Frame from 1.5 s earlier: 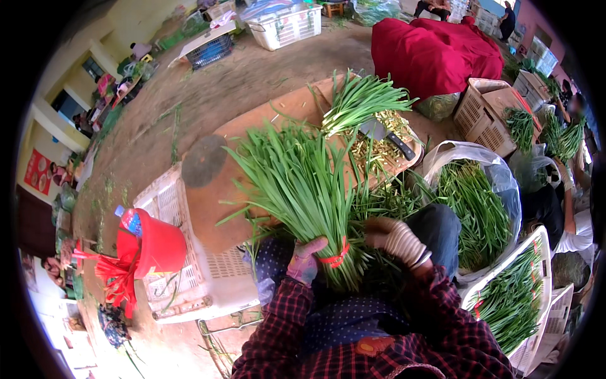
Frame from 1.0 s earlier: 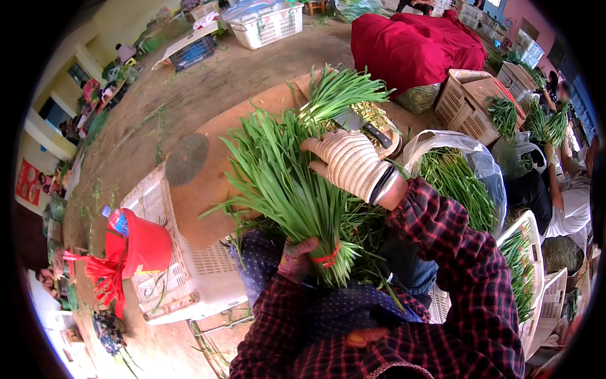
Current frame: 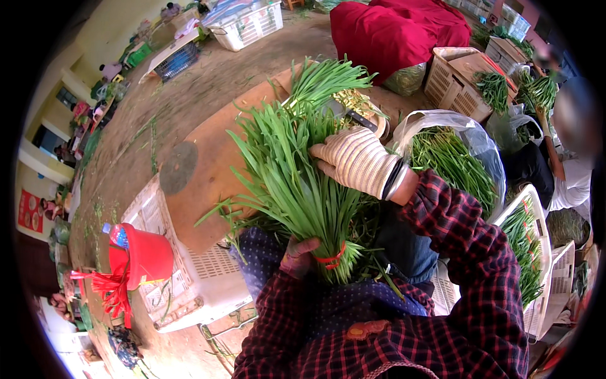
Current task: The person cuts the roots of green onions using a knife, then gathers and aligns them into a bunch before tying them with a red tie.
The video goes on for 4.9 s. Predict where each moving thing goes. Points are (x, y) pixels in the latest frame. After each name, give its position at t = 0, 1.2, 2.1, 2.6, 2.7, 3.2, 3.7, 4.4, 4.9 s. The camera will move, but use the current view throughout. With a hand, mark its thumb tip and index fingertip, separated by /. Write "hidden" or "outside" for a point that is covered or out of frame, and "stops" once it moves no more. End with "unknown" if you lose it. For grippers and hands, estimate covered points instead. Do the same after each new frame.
bunch of green onions with red tie: (303, 189) (307, 196) (318, 191) (319, 194) (316, 193) (314, 191) (317, 191) (317, 197) (315, 201)
left hand: (318, 241)/(326, 215) (321, 236)/(331, 214) (327, 236)/(325, 214) (323, 234)/(328, 209) (326, 236)/(327, 210) (324, 237)/(325, 212) (312, 229)/(302, 206) (305, 225)/(297, 209) (303, 217)/(293, 204)
right hand: (325, 166)/(323, 154) (321, 181)/(313, 174) (324, 228)/(323, 221) (319, 201)/(320, 182) (319, 201)/(321, 190) (356, 212)/(341, 197) (336, 215)/(334, 196) (338, 222)/(340, 203) (349, 221)/(355, 191)

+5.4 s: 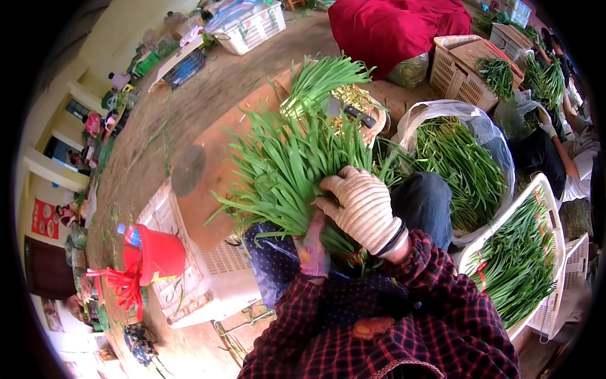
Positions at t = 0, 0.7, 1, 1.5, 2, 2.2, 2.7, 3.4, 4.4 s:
bunch of green onions with red tie: (308, 194) (314, 194) (309, 192) (307, 198) (306, 197) (314, 195) (320, 197) (323, 188) (322, 190)
left hand: (315, 216)/(311, 204) (315, 226)/(314, 216) (316, 225)/(320, 219) (320, 227)/(318, 215) (323, 224)/(323, 213) (331, 226)/(330, 212) (324, 221)/(327, 211) (321, 213)/(325, 205) (322, 213)/(330, 206)
right hand: (325, 200)/(332, 183) (353, 197)/(357, 185) (317, 179)/(317, 143) (326, 168)/(323, 161) (317, 189)/(311, 169) (305, 165)/(292, 143) (306, 150)/(313, 145) (326, 205)/(319, 191) (331, 206)/(319, 185)

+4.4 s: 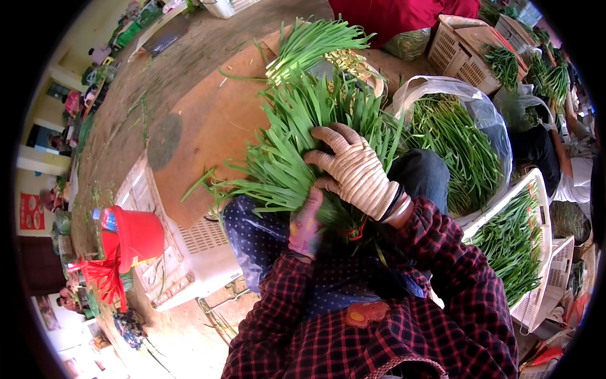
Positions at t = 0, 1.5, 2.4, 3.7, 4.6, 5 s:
bunch of green onions with red tie: (312, 163) (313, 166) (316, 166) (298, 163) (294, 164) (298, 170)
left hand: (312, 190)/(320, 181) (320, 191)/(324, 181) (312, 188)/(317, 180) (270, 173)/(285, 160) (292, 200)/(289, 185) (314, 193)/(285, 175)
right hand: (323, 182)/(311, 158) (326, 170)/(325, 154) (337, 138)/(332, 131) (342, 202)/(336, 166) (307, 195)/(323, 156) (312, 191)/(319, 164)

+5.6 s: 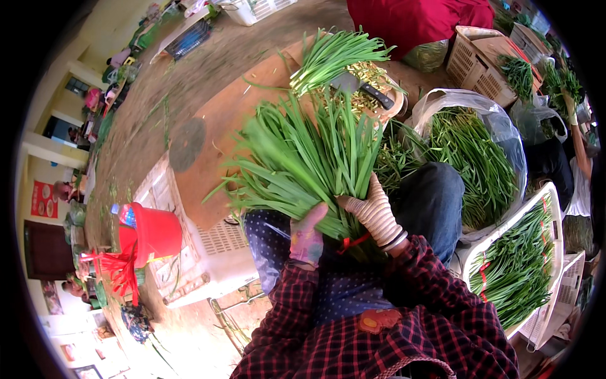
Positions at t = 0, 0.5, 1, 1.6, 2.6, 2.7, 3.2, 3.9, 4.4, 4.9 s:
bunch of green onions with red tie: (320, 182) (325, 183) (315, 185) (300, 186) (287, 158) (285, 157) (302, 157) (294, 153) (296, 147) (287, 151)
left hand: (324, 207)/(315, 190) (333, 205)/(323, 188) (340, 203)/(325, 187) (297, 195)/(297, 183) (272, 175)/(310, 162) (270, 175)/(308, 161) (285, 178)/(312, 164) (280, 163)/(311, 153) (271, 150)/(304, 138) (271, 149)/(303, 140)
right hand: (338, 199)/(352, 167) (356, 175)/(370, 145) (317, 166)/(305, 152) (355, 163)/(360, 136) (380, 210)/(376, 211) (381, 210)/(377, 213) (333, 211)/(334, 196) (365, 175)/(361, 170) (365, 256)/(357, 239) (379, 214)/(374, 198)

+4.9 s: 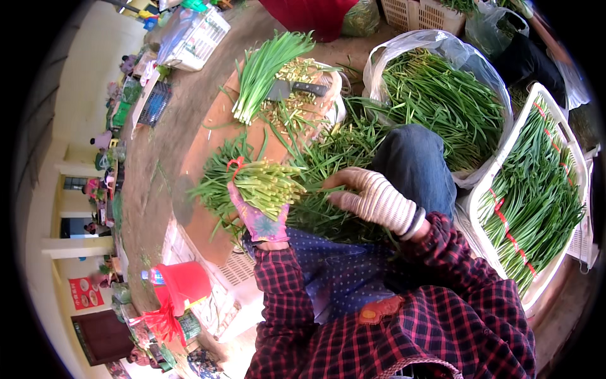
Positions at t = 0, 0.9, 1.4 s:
bunch of green onions with red tie: (244, 178) (322, 108) (517, 119)
left hand: (230, 182)/(254, 162) (320, 176)/(320, 158) (481, 182)/(478, 143)
right hand: (334, 202)/(327, 189) (367, 199)/(380, 144) (492, 193)/(511, 153)

